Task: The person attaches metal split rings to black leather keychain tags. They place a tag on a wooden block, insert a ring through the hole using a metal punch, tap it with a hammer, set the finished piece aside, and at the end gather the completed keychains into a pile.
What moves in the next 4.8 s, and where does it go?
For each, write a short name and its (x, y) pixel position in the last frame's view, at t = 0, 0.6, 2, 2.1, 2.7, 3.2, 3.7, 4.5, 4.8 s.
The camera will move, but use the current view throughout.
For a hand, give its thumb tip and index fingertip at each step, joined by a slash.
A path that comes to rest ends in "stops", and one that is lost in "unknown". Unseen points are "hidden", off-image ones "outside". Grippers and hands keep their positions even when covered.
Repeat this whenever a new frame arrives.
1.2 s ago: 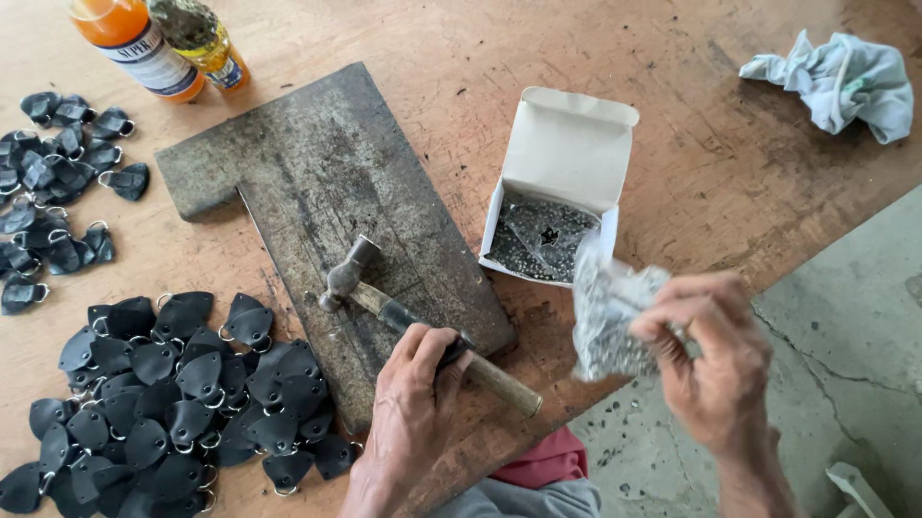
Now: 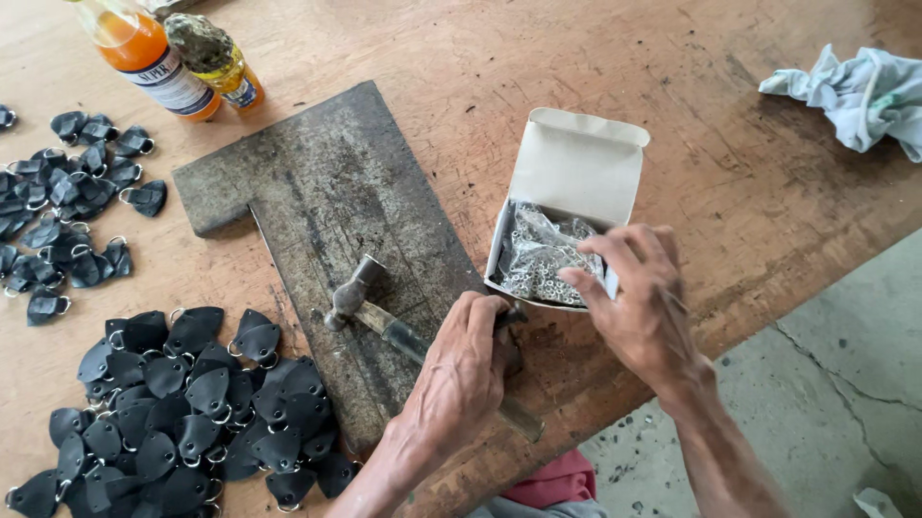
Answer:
clear plastic bag of metal rivets: (550, 262) (586, 346) (573, 332) stops
white cardboard box of rivets: (565, 230) (571, 210) stops
dark metal punch: (507, 318) (529, 294) (507, 315) stops
large pile of flat black leather tags: (187, 417) (187, 417) (187, 417) (187, 417) (180, 408) (93, 463) (90, 462) (29, 484) outside
left hand: (491, 345)/(504, 307) (520, 294)/(522, 280) (439, 395)/(450, 347) (391, 438)/(392, 385) (375, 435)/(367, 388) (234, 496)/(209, 437) (229, 497)/(208, 442) outside (117, 459)/outside
right hand: (569, 275)/(585, 261) (608, 354)/(622, 343) (484, 433)/(480, 393) (442, 464)/(431, 397) (235, 391)/(215, 321) (118, 400)/(104, 354) (97, 413)/(55, 366) (143, 504)/(55, 431) (31, 309)/outside

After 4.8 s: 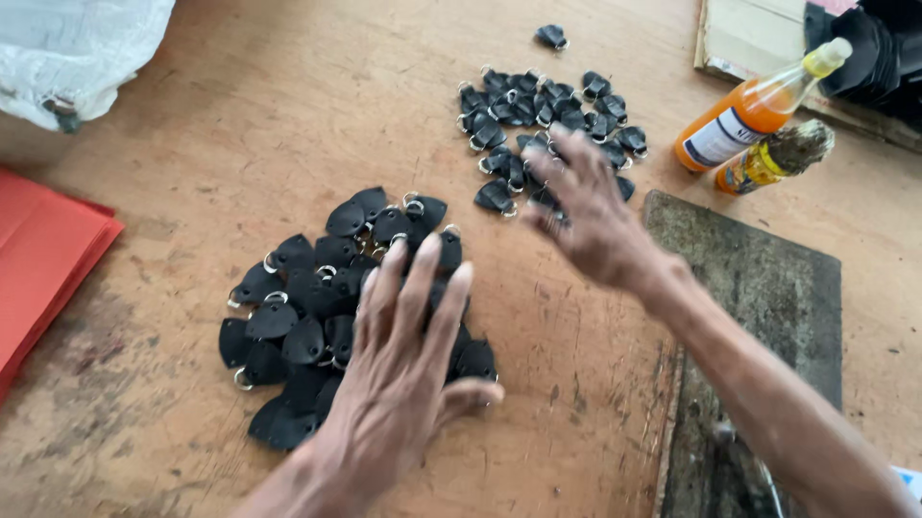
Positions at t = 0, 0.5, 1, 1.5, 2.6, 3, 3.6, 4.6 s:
large pile of flat black leather tags: (346, 317) (365, 320) (365, 320) (365, 320) (365, 320) (365, 320) (365, 320) (358, 316)
small pile of folded black leather tags: (545, 132) (545, 143) (553, 161) (560, 269) (583, 400) (583, 400) (608, 448) (592, 462)
left hand: (500, 394)/(458, 271) (573, 163)/(531, 53) (613, 163)/(566, 84) (591, 283)/(546, 196) (522, 177)/(518, 80) (580, 244)/(551, 161) (614, 421)/(575, 328) (355, 308)/(289, 242)
right hand: (512, 214)/(517, 142) (510, 17)/(525, 4) (572, 103)/(575, 88) (563, 220)/(561, 185) unknown

